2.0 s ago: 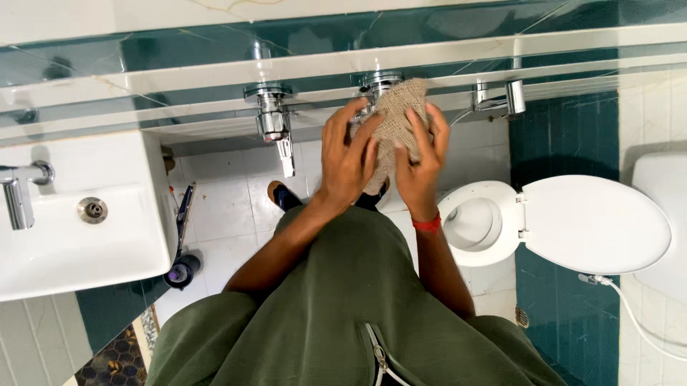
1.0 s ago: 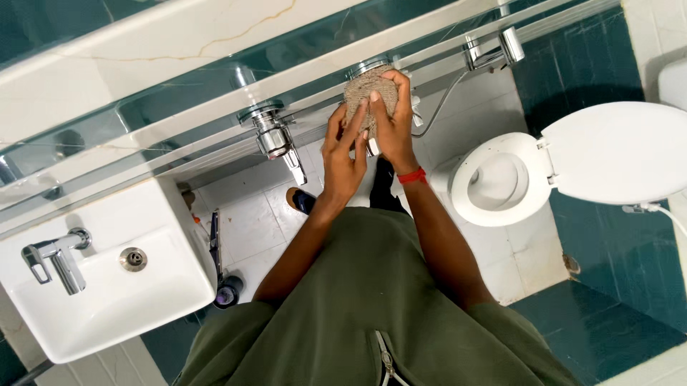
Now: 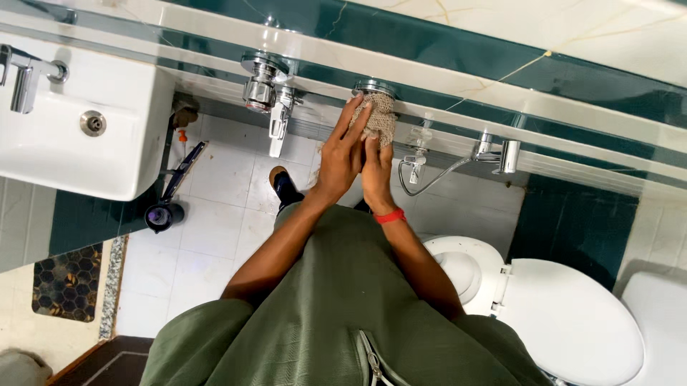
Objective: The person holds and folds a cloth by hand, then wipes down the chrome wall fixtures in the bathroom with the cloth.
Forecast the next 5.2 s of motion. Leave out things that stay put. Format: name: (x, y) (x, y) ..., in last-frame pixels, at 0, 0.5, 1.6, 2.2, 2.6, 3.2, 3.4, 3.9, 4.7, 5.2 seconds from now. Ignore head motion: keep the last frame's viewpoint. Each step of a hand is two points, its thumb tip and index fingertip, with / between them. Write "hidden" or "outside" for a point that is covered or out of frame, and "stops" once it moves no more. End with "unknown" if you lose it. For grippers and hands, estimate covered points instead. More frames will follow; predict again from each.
beige burlap cloth: (376, 119) (373, 111) (304, 96) (297, 103) (287, 88) (299, 115) (298, 100) (300, 104) (292, 101) (291, 94)
left hand: (361, 137)/(371, 108) (349, 136)/(357, 116) (284, 117)/(290, 80) (286, 117)/(285, 85) (272, 103)/(279, 84) (283, 128)/(284, 102) (284, 110)/(284, 80) (286, 118)/(288, 88) (278, 109)/(281, 81) (280, 109)/(283, 85)
right hand: (375, 136)/(373, 121) (353, 136)/(347, 105) (297, 128)/(295, 108) (294, 124)/(299, 95) (281, 114)/(274, 86) (296, 127)/(286, 106) (292, 121)/(297, 96) (306, 126)/(303, 96) (302, 129)/(298, 96) (295, 121)/(283, 77)

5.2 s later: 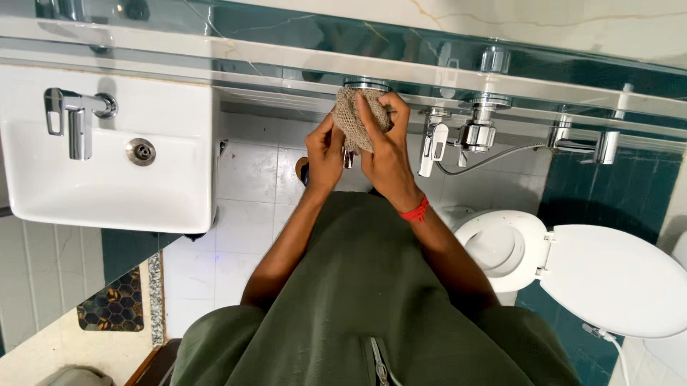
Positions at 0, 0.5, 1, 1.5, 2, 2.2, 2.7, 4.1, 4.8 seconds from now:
beige burlap cloth: (359, 114) (374, 125) (375, 138) (371, 157) (365, 149) (356, 152) (359, 150) (353, 159) (355, 178)
left hand: (343, 128)/(343, 102) (363, 141)/(372, 107) (358, 149)/(362, 121) (353, 161)/(353, 140) (363, 155)/(356, 127) (358, 137)/(354, 109) (354, 140)/(352, 112) (337, 154)/(333, 130) (343, 182)/(341, 156)
right hand: (367, 142)/(358, 101) (378, 141)/(377, 122) (386, 161)/(385, 127) (382, 164)/(384, 140) (373, 156)/(373, 134) (370, 140)/(368, 129) (367, 141)/(370, 128) (360, 167)/(360, 137) (369, 187)/(360, 160)

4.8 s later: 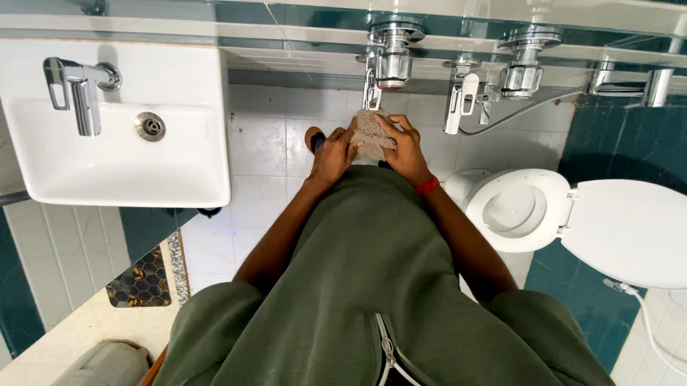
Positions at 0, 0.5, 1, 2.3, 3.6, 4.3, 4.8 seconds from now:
beige burlap cloth: (370, 134) (383, 125) (379, 135) (464, 116) (457, 131) (458, 123) (461, 124)
left hand: (357, 140)/(353, 112) (369, 117)/(363, 89) (367, 151)/(362, 145) (452, 123)/(454, 98) (444, 128)/(447, 106) (446, 113)/(449, 95) (444, 120)/(446, 103)
right hand: (385, 143)/(375, 113) (392, 126)/(394, 97) (403, 146)/(378, 124) (473, 127)/(481, 95) (471, 141)/(475, 109) (466, 130)/(475, 103) (469, 133)/(477, 104)

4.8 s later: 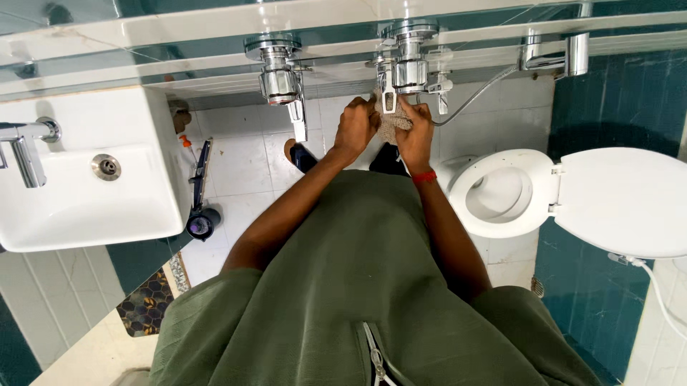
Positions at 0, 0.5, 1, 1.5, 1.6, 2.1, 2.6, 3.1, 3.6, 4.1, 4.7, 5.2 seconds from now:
beige burlap cloth: (391, 123) (390, 127) (386, 119) (400, 84) (372, 83) (385, 110) (373, 87) (386, 92) (387, 111) (374, 92) (372, 97) (374, 109)
left hand: (375, 121)/(374, 103) (372, 126)/(371, 106) (368, 114)/(367, 100) (369, 104)/(363, 77) (374, 104)/(367, 73) (367, 78)/(362, 68) (364, 84)/(356, 78) (371, 79)/(363, 89) (364, 120)/(365, 95) (370, 95)/(357, 69) (373, 107)/(364, 97) (369, 123)/(364, 108)
right hand: (400, 131)/(401, 102) (398, 136)/(397, 107) (396, 124)/(394, 94) (399, 105)/(401, 83) (389, 105)/(391, 84) (383, 92)/(385, 87) (387, 96)/(394, 86) (399, 89)/(402, 86) (399, 123)/(403, 95) (384, 98)/(388, 96) (378, 107)/(378, 82) (376, 120)/(386, 96)

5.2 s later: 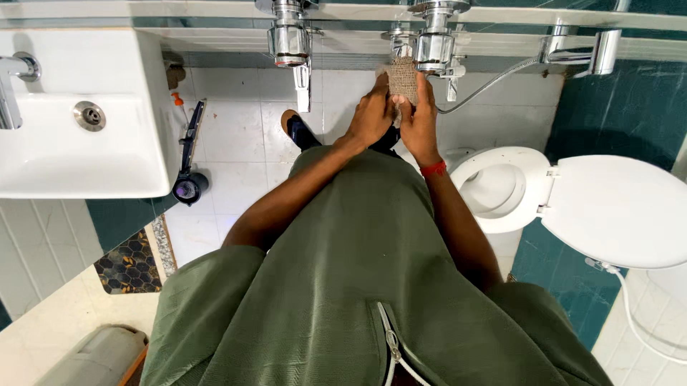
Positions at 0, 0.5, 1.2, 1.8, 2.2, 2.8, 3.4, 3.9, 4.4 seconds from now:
beige burlap cloth: (400, 81) (402, 63) (400, 75) (404, 111) (458, 77) (421, 62) (429, 50) (443, 53) (443, 59)
left hand: (393, 97)/(388, 81) (399, 79)/(385, 54) (396, 91)/(386, 73) (397, 118)/(388, 117) (415, 109)/(407, 80) (422, 92)/(429, 34) (399, 82)/(392, 43) (430, 84)/(423, 42) (413, 80)/(414, 54)
right hand: (403, 93)/(417, 68) (406, 80)/(414, 68) (407, 88)/(417, 65) (408, 117)/(419, 88) (444, 110)/(487, 64) (434, 71)/(445, 34) (417, 85)/(420, 46) (439, 80)/(445, 45) (423, 84)/(432, 44)

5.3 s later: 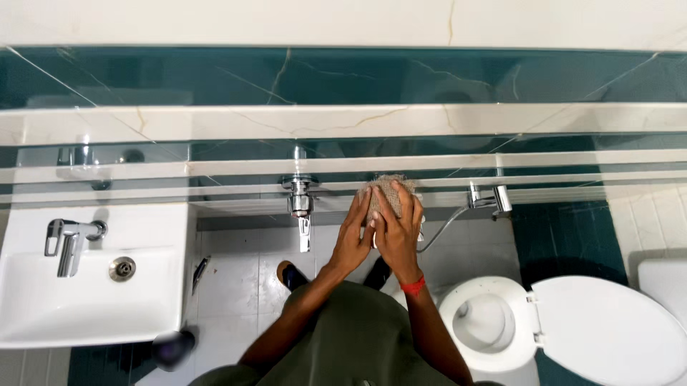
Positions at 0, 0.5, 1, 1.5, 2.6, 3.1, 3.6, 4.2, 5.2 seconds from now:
beige burlap cloth: (388, 198) (387, 188) (385, 192) (384, 195) (404, 215) (371, 224) (406, 199) (392, 184) (391, 181)
left hand: (373, 224)/(369, 191) (375, 209)/(368, 181) (386, 207)/(385, 180) (367, 212)/(357, 185) (368, 253)/(379, 212) (366, 239)/(360, 219) (376, 199)/(378, 182) (384, 201)/(371, 172) (375, 201)/(375, 186)
right hand: (380, 214)/(379, 193) (380, 202)/(382, 182) (395, 193)/(398, 175) (409, 201)/(419, 177) (426, 203)/(439, 199) (394, 222)/(401, 205) (431, 199)/(444, 188) (388, 193)/(402, 169) (368, 191)/(368, 176)

